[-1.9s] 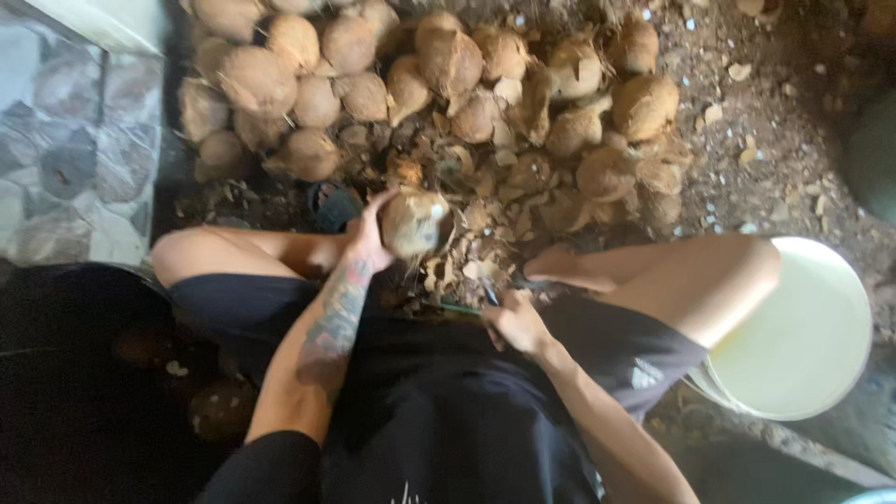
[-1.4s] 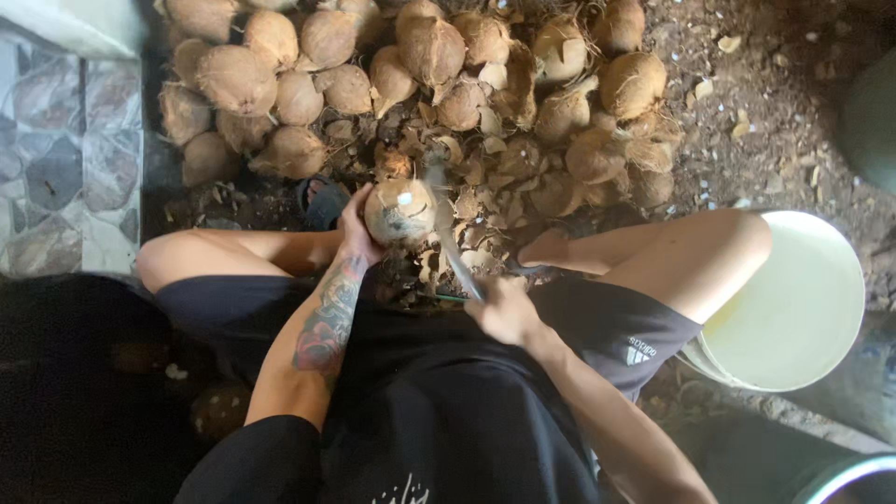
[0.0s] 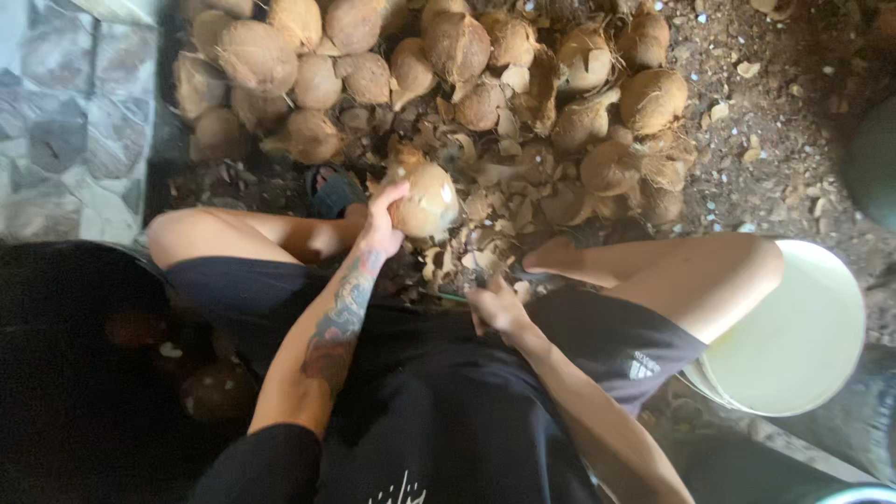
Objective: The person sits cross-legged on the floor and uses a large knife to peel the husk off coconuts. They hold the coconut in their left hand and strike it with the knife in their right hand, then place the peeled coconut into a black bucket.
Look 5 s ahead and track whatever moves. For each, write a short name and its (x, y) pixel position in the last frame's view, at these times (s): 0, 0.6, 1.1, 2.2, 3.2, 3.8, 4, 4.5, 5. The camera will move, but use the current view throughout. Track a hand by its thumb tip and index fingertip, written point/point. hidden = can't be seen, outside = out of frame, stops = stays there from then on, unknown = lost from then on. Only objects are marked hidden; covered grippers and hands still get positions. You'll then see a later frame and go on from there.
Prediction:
smooth tan coconut with white nicks: (424, 202) (418, 199) (409, 202) (419, 222) (413, 201) (394, 193) (410, 192) (414, 181) (418, 205)
large curved knife: (476, 277) (485, 272) (480, 282) (622, 293) (480, 222) (521, 249) (609, 190) (456, 221) (644, 293)
left hand: (408, 182)/(408, 173) (388, 175)/(405, 173) (385, 174)/(409, 176) (403, 182)/(422, 197) (377, 176)/(406, 179) (360, 169)/(388, 163) (380, 160)/(401, 163) (402, 147)/(404, 171) (413, 174)/(414, 172)
right hand: (465, 287)/(470, 315) (472, 299)/(476, 329) (468, 307)/(487, 305) (482, 292)/(484, 288) (478, 290)/(480, 302) (499, 280)/(494, 300) (522, 269)/(522, 286) (474, 293)/(481, 293) (483, 281)/(489, 282)

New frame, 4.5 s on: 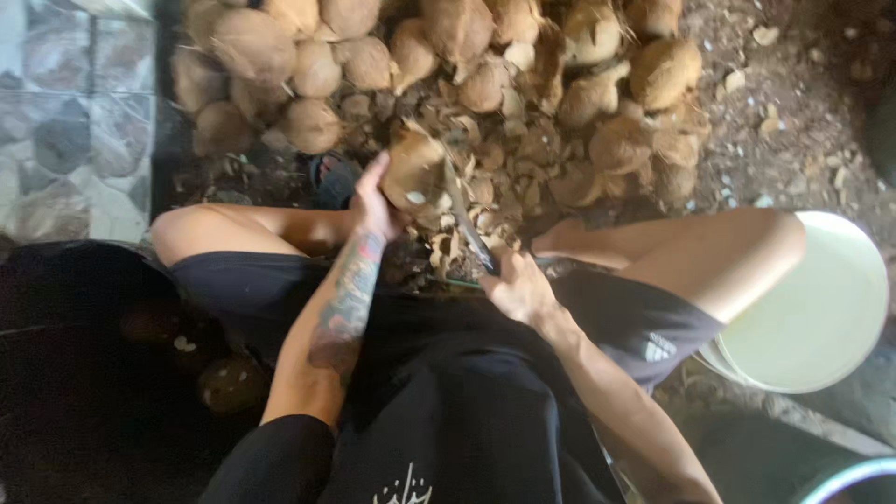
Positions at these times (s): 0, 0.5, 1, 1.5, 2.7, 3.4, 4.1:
smooth tan coconut with white nicks: (416, 174) (421, 198) (424, 197) (413, 190) (415, 197) (416, 205) (414, 193)
large curved knife: (461, 213) (657, 279) (586, 191) (454, 223) (608, 215) (726, 334) (501, 308)
left hand: (402, 140)/(405, 164) (414, 167)/(416, 165) (402, 167)/(420, 171) (381, 163)/(413, 161) (390, 166)/(408, 167) (402, 168)/(406, 172) (384, 163)/(404, 164)
right hand: (481, 285)/(489, 285) (490, 273)/(496, 274) (491, 280)/(498, 292) (481, 287)/(490, 281) (498, 278)/(504, 288) (496, 312)/(507, 300) (461, 300)/(472, 288)

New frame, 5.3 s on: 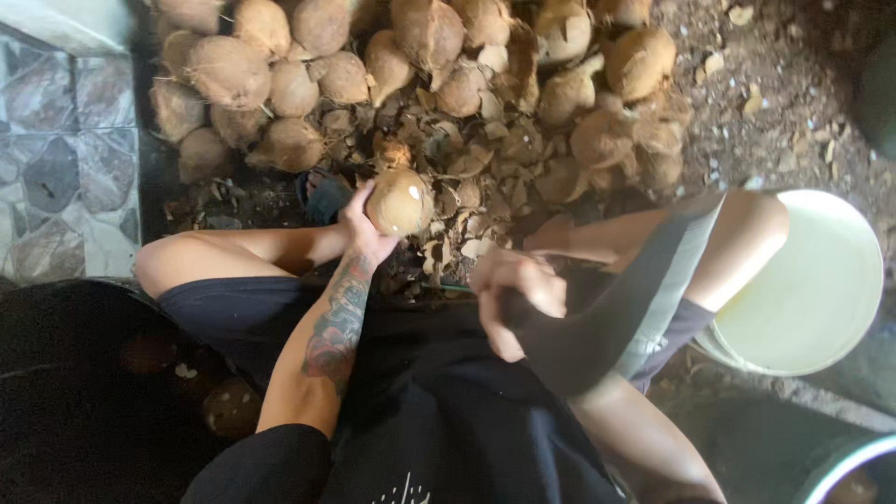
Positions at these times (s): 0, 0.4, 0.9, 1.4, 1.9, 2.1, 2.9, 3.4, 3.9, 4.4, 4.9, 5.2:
large curved knife: (637, 305) (437, 223) (435, 228) (621, 335) (512, 192) (474, 295) (467, 232) (451, 237) (447, 220) (436, 291) (418, 318) (467, 208)
left hand: (371, 184)/(384, 182) (367, 167)/(394, 165) (384, 174)/(395, 170) (394, 184)/(399, 187) (360, 174)/(389, 169) (368, 184)/(386, 183) (364, 167)/(396, 167) (369, 174)/(385, 179) (386, 173)/(397, 176) (375, 178)/(398, 182) (357, 157)/(375, 162) (353, 171)/(379, 164)
right hand: (480, 292)/(478, 288) (472, 287)/(476, 285) (465, 296)/(468, 291) (475, 303)/(482, 308) (483, 278)/(488, 287) (469, 293)/(469, 283) (465, 286)/(474, 297) (461, 289)/(464, 268) (474, 282)/(480, 260) (449, 312)/(463, 285) (451, 306)/(455, 293) (470, 267)/(481, 268)

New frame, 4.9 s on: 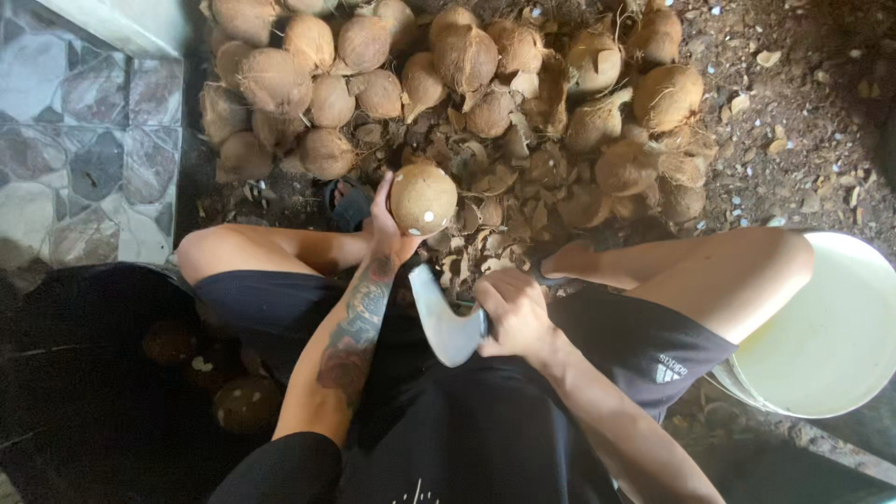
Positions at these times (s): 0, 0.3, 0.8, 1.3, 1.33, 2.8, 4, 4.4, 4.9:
smooth tan coconut with white nicks: (423, 199) (430, 206) (434, 208) (428, 204) (429, 208) (426, 204) (426, 218) (376, 158) (17, 287)
large curved knife: (442, 322) (495, 219) (456, 246) (465, 234) (471, 236) (523, 181) (520, 120) stops
left hand: (393, 163)/(408, 169) (387, 176)/(412, 171) (410, 172)/(415, 188) (416, 169)/(418, 187) (428, 170)/(423, 188) (402, 174)/(417, 176) (416, 190)/(418, 194) (332, 125)/(350, 128) outside
right hand: (476, 313)/(480, 300) (495, 277)/(505, 278) (473, 299)/(480, 284) (475, 290)/(489, 282) (477, 288)/(490, 281) (509, 247)/(509, 243) (519, 174)/(533, 166) (385, 104)/(385, 102) (16, 274)/(19, 222)

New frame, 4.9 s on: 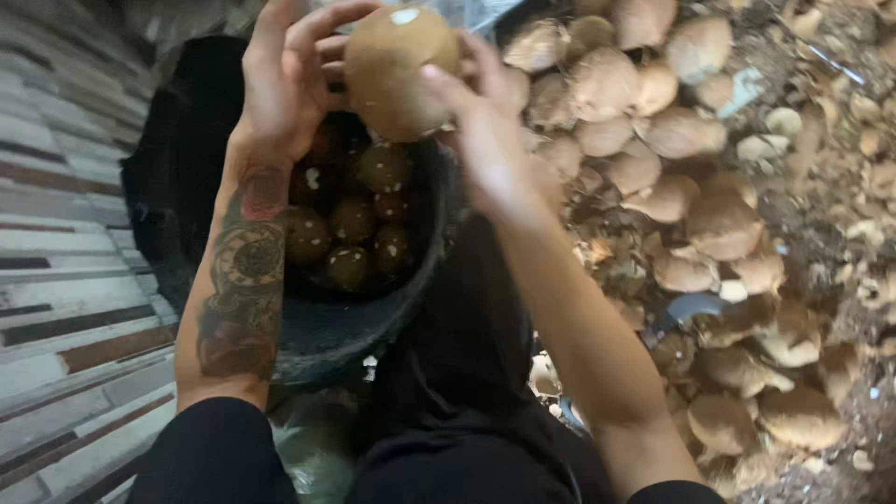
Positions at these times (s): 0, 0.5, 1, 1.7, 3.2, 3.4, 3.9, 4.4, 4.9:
smooth tan coconut with white nicks: (405, 73) (337, 139) (335, 127) stops
large curved knife: (683, 309) (683, 309) (683, 309) (683, 309) (745, 320) (749, 340) (756, 391) (749, 384) (740, 394)
large hairy brown coconut: (722, 225) (722, 225) (722, 225) (722, 225) (654, 264) (632, 294) (625, 286) (641, 325) (619, 313)
left hand: (280, 3)/(377, 17) (265, 118)/(313, 121) (264, 119)/(302, 124) outside/(692, 33) (681, 226)/(675, 244) (654, 266)/(649, 277) (639, 254)/(641, 262) (672, 286)/(667, 276) (657, 282)/(644, 286)
right hand: (427, 72)/(451, 28) (353, 133)/(366, 119) (365, 128)/(369, 125) outside (679, 348)/(698, 344) (662, 350)/(696, 354) (672, 376)/(701, 400) (679, 375)/(698, 390) (646, 364)/(669, 390)

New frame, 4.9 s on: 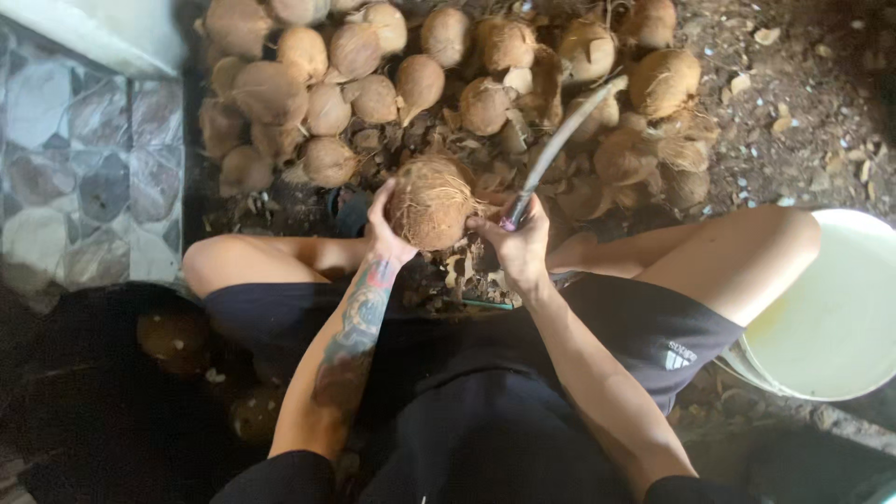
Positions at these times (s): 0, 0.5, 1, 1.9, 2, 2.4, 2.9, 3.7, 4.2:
large curved knife: (556, 144) (568, 144) (577, 137) (584, 114) (585, 111) (520, 93) (612, 66) (560, 108) (683, 140)
left hand: (400, 166)/(411, 173) (417, 174)/(423, 158) (410, 186)/(426, 164) (420, 195)/(449, 162) (412, 192)/(451, 169) (412, 196)/(438, 151) (404, 203)/(461, 148) (377, 168)/(405, 160) (383, 177)/(407, 171)
right hand: (462, 217)/(495, 211) (478, 193)/(510, 198) (475, 190)/(505, 199) (487, 198)/(518, 191) (499, 198)/(529, 184) (459, 205)/(486, 196) (525, 174)/(535, 150) (507, 156)/(529, 148) (511, 264)/(530, 270)

